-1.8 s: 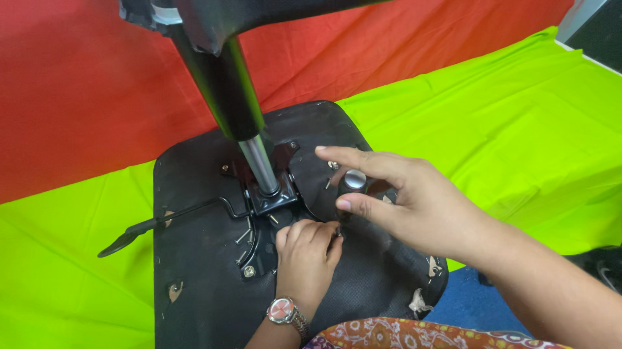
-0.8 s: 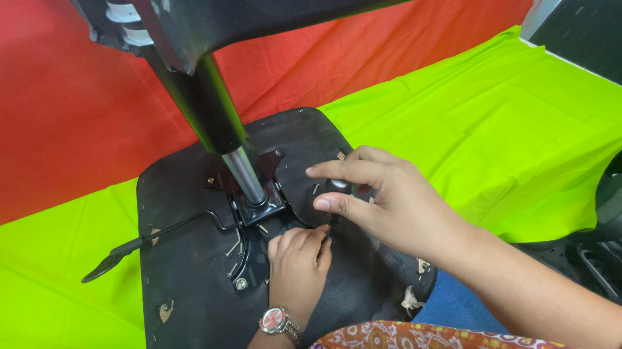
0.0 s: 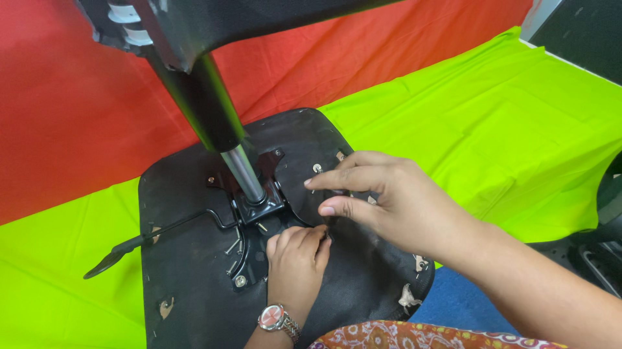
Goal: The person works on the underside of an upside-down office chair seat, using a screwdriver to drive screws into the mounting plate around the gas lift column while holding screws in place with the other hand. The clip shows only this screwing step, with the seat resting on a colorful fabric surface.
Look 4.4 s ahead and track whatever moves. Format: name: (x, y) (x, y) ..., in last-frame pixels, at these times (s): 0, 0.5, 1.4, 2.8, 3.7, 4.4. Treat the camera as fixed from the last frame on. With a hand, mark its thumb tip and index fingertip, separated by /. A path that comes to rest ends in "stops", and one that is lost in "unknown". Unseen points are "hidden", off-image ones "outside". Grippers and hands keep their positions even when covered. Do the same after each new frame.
right hand: (331, 212)/(316, 188) (332, 209)/(318, 180) (331, 205)/(309, 159) (331, 211)/(312, 174) (333, 204)/(313, 153) (339, 193)/(316, 152)

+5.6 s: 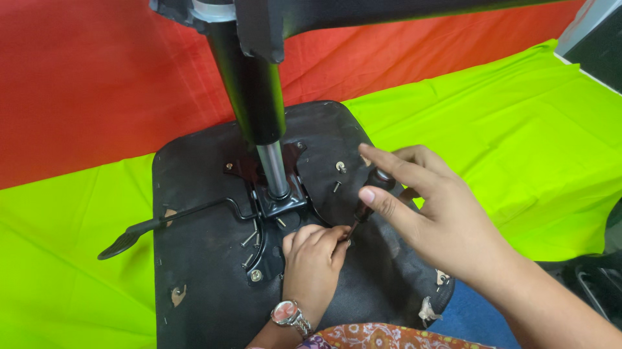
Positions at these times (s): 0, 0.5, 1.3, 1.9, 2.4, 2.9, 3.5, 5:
right hand: (369, 200)/(365, 153) (374, 193)/(359, 146) (370, 194)/(356, 139) (367, 203)/(348, 156) (365, 200)/(355, 170) (368, 204)/(365, 151) (361, 203)/(345, 149) (366, 196)/(363, 169)

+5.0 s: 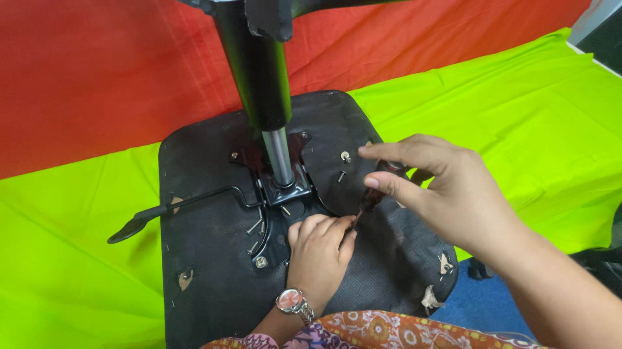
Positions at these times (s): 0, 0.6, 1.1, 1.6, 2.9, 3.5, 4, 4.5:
right hand: (373, 184)/(371, 158) (370, 182)/(362, 138) (365, 192)/(361, 127) (360, 196)/(348, 152) (380, 193)/(371, 152) (359, 189)/(354, 132) (356, 199)/(351, 140) (370, 190)/(343, 141)

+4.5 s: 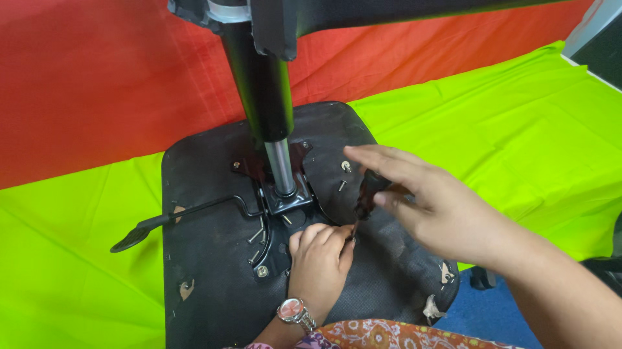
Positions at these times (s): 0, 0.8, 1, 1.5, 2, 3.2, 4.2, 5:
right hand: (369, 200)/(342, 152) (363, 197)/(344, 157) (359, 189)/(354, 160) (365, 198)/(374, 163) (369, 197)/(358, 168) (364, 207)/(349, 159) (364, 208)/(346, 165) (363, 201)/(350, 159)

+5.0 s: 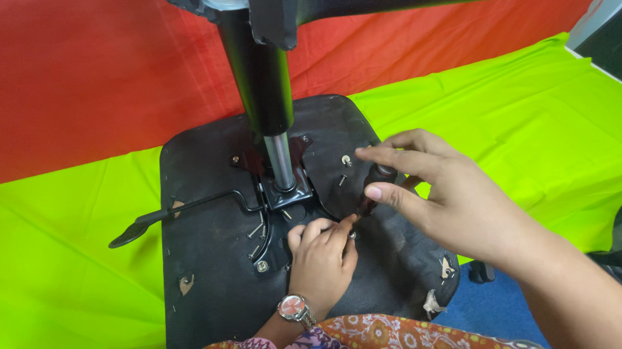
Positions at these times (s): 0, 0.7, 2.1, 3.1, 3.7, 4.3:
screwdriver with dark handle and silver cap: (373, 188) (374, 190) (378, 191) (383, 214) (391, 203) (381, 187)
right hand: (367, 195)/(353, 153) (369, 197)/(370, 163) (377, 193)/(361, 159) (377, 230)/(358, 163) (376, 215)/(359, 165) (372, 196)/(365, 148)

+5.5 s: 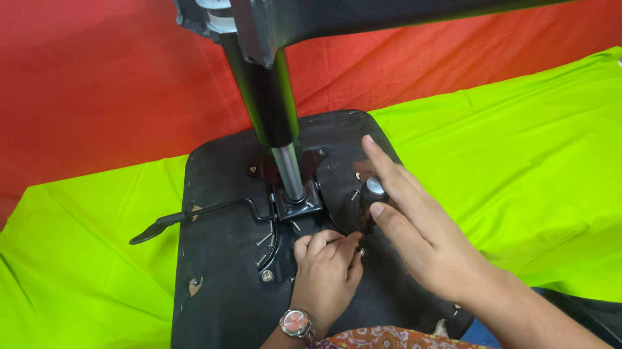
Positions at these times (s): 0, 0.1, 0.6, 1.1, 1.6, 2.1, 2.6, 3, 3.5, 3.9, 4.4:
screwdriver with dark handle and silver cap: (370, 202) (371, 199) (370, 199) (359, 209) (371, 202) stops
right hand: (373, 208)/(368, 144) (367, 205)/(361, 154) (364, 213)/(360, 160) (353, 222)/(349, 179) (361, 211)/(375, 185) (362, 208)/(372, 180) (360, 222)/(361, 191) (381, 209)/(360, 164) (371, 215)/(365, 164) (383, 207)/(374, 152) (377, 212)/(367, 164)

